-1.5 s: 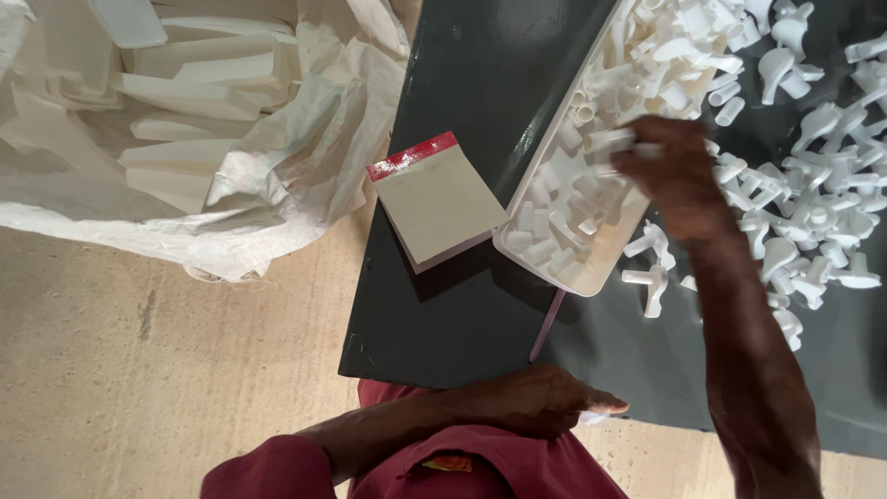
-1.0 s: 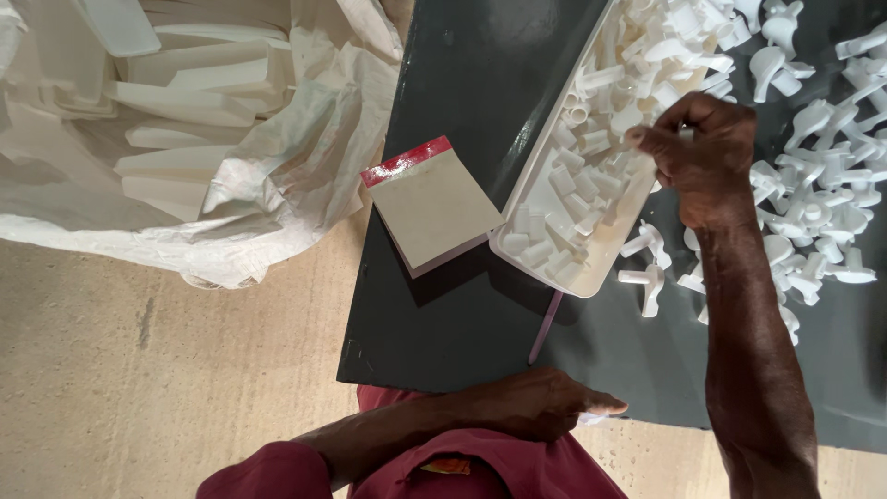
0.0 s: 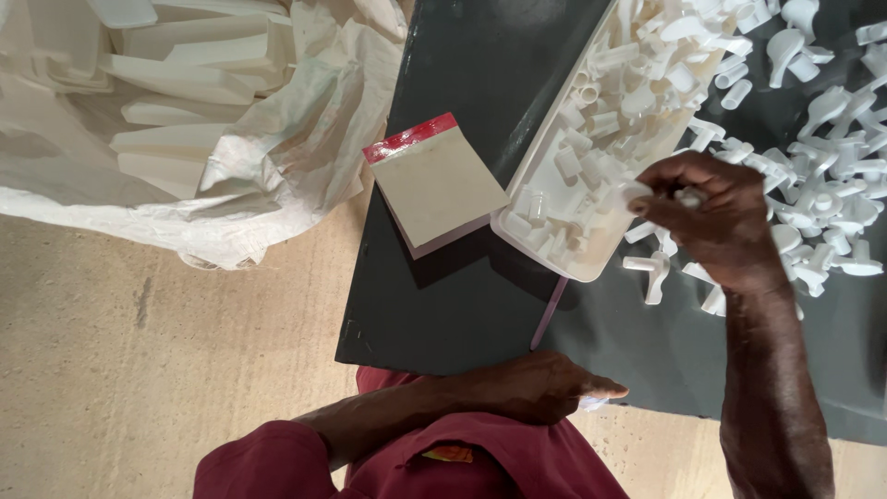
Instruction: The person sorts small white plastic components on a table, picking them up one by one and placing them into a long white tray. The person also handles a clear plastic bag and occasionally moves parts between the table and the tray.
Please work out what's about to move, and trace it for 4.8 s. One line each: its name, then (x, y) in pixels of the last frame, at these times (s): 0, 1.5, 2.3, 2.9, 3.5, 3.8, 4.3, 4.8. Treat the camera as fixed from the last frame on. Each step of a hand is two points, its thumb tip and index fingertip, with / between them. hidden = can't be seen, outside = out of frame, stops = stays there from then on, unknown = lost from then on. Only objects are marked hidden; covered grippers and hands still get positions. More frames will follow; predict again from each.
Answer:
first bunch of flat white plastic brackets: (665, 197) (729, 172) (687, 147) hidden hidden hidden (760, 154) (718, 221)
right hand: (633, 206)/(634, 192) (704, 132)/(712, 129) (654, 156)/(650, 137) (611, 219)/(604, 198) (600, 203)/(578, 180) (581, 207)/(562, 184) (797, 153)/(736, 117) (768, 203)/(715, 170)

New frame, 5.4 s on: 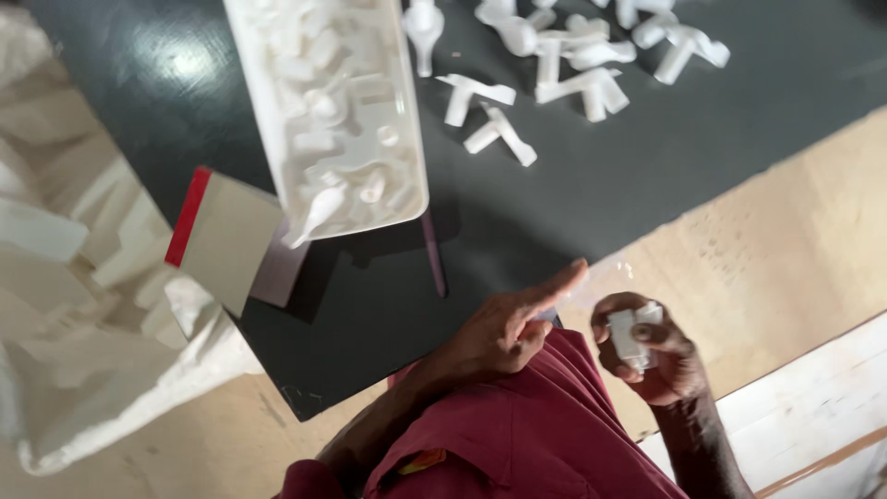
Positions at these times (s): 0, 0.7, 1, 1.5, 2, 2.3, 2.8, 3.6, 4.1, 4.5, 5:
clear plastic bag: (593, 288) (610, 307) (596, 303) (538, 268) (529, 272) (527, 275) (557, 257) stops
second bunch of flat white plastic brackets: hidden hidden hidden hidden (362, 11) outside outside outside outside outside outside
left hand: (544, 325)/(581, 259) (536, 324)/(574, 254) (533, 313)/(571, 231) (517, 262)/(534, 237) (522, 232)/(489, 289) (520, 237)/(498, 284) (547, 268)/(568, 230) (544, 266)/(570, 222) stops
right hand: (636, 333)/(604, 316) (580, 293)/(557, 284) (645, 222)/(626, 210) outside (367, 15)/(357, 7) outside outside outside (415, 56)/(379, 41) outside outside

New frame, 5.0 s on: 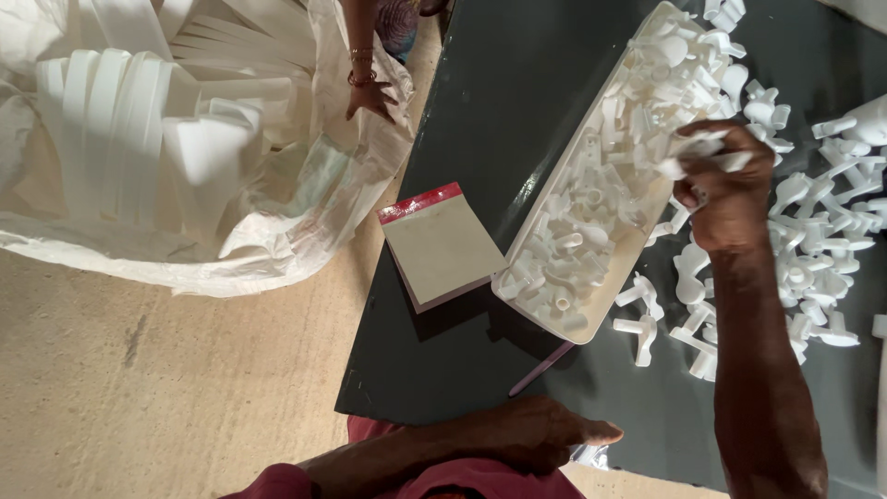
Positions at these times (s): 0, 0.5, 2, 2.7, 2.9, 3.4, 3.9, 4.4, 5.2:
clear plastic bag: (590, 456) (589, 455) (586, 458) (587, 457) (584, 455) (572, 467) (582, 492) outside (576, 444)
second bunch of flat white plastic brackets: (704, 155) (632, 144) (676, 167) (697, 301) (703, 343) (721, 459) hidden hidden hidden
left hand: (569, 447)/(618, 431) (564, 446)/(612, 431) (563, 450)/(611, 435) (561, 447)/(611, 433) (558, 446)/(609, 433) (538, 468)/(605, 447) outside outside/(647, 480) (549, 443)/(610, 419)
right hand: (673, 158)/(675, 155) (599, 155)/(611, 148) (703, 139)/(684, 131) (572, 148)/(603, 136) (586, 145)/(603, 145) (734, 466)/(705, 441) (537, 484)/(516, 460) (540, 478)/(523, 466) (580, 195)/(564, 161)

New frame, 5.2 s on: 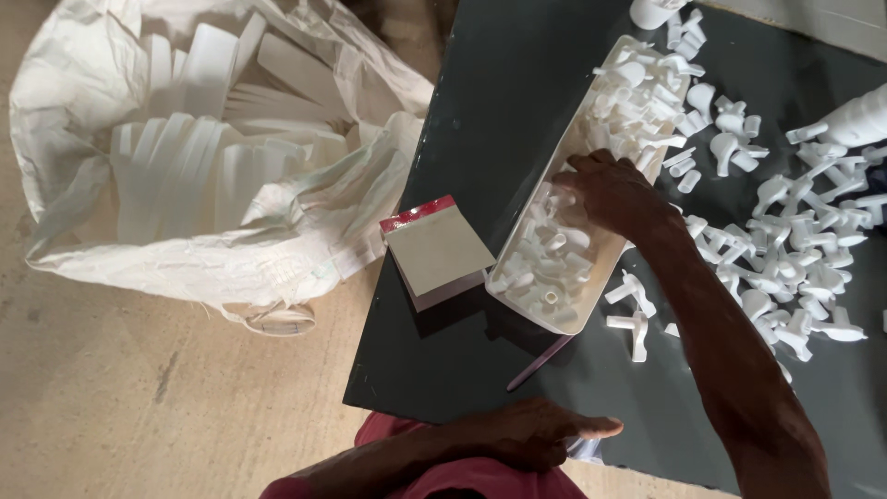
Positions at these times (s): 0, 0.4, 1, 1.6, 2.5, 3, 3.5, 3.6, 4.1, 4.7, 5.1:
third bunch of flat white plastic brackets: hidden (593, 181) (664, 201) (667, 213) hidden hidden hidden hidden hidden hidden (705, 213)
left hand: (560, 449)/(619, 421) (567, 456)/(624, 428) (590, 454)/(600, 449) (585, 465)/(605, 451) (586, 473)/(622, 446) (599, 432)/(552, 460) (605, 434)/(555, 454) (607, 432)/(549, 452) stops
right hand: (572, 208)/(554, 178) (595, 182)/(589, 174) (681, 179)/(670, 166) (675, 167)/(661, 190) (612, 254)/(606, 239) (601, 322)/(576, 300) (635, 242)/(632, 225) (637, 227)/(632, 214) (646, 233)/(631, 218) (592, 240)/(602, 218) (672, 210)/(674, 193)

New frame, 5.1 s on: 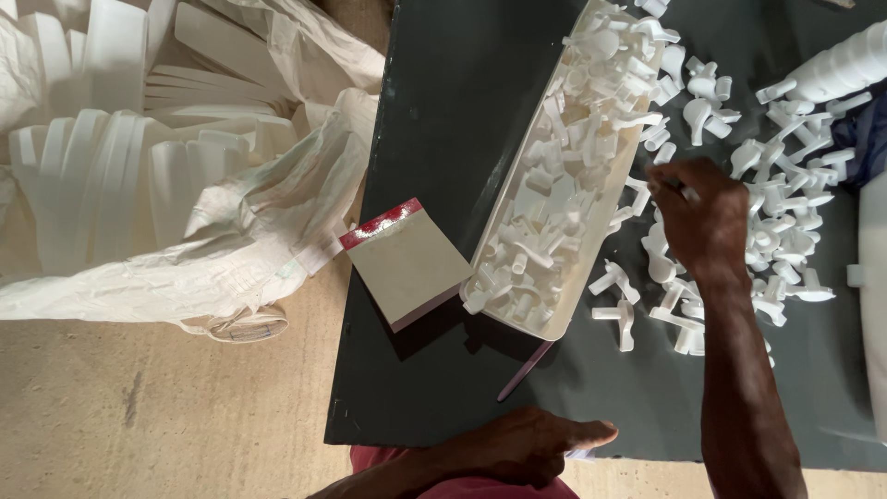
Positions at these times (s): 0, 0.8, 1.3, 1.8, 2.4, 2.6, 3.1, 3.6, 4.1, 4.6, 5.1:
clear plastic bag: (578, 453) (578, 454) (579, 453) (581, 451) (575, 450) (573, 450) (568, 449) (616, 490) outside outside outside
third bunch of flat white plastic brackets: (682, 189) (619, 154) (671, 149) (633, 143) (599, 137) (590, 135) (684, 296) outside hidden hidden hidden
left hand: (602, 429)/(544, 450) (598, 428)/(535, 453) (593, 429)/(555, 448) (590, 431)/(576, 441) (578, 437)/(592, 439) (572, 434)/(597, 432) (562, 449)/(598, 429) (567, 489)/(633, 459) outside outside outside
right hand: (648, 187)/(650, 168) (607, 163)/(605, 148) (668, 113)/(675, 113) (597, 130)/(608, 110) (589, 126)/(590, 113) (580, 139)/(586, 125) (703, 281)/(705, 277) outside (535, 458)/(526, 435) outside outside

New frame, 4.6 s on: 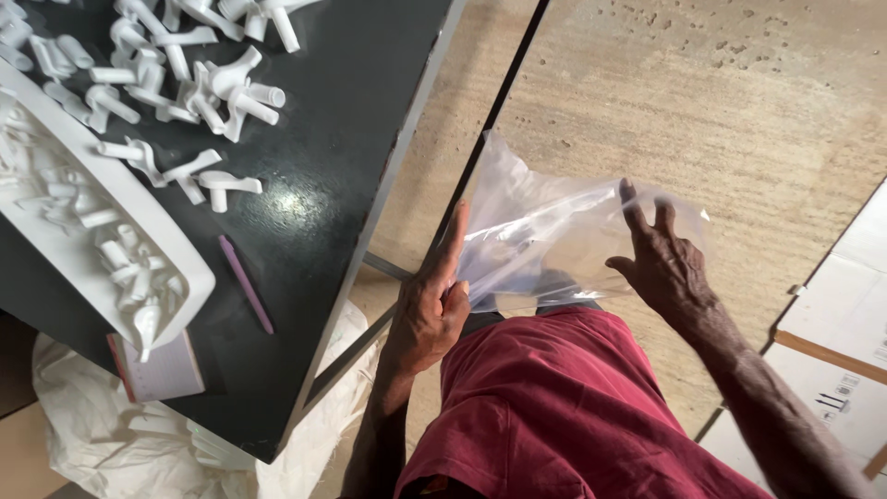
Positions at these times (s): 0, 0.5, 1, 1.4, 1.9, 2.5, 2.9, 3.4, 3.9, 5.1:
clear plastic bag: (561, 236) (517, 266) (452, 287) (410, 317) (368, 317) (334, 332) hidden hidden hidden hidden
handful of white plastic tap parts: hidden hidden hidden hidden (159, 236) (185, 232) (124, 167) (158, 132) hidden hidden
left hand: (455, 287)/(454, 210) (435, 302)/(405, 220) (360, 342)/(351, 316) (359, 317)/(334, 274) (346, 324)/(348, 285) (326, 344)/(328, 304) (328, 356)/(302, 321) (273, 332)/(293, 378) (344, 345)/(320, 307) (346, 346)/(320, 308)
right hand: (599, 265)/(624, 184) (601, 315)/(585, 276) (553, 276)/(537, 271) (476, 258)/(455, 241) (189, 269)/(124, 230) (204, 247)/(165, 242) (135, 180)/(92, 158) (163, 98)/(119, 86) (188, 203)/(184, 208) (182, 223)/(151, 208)

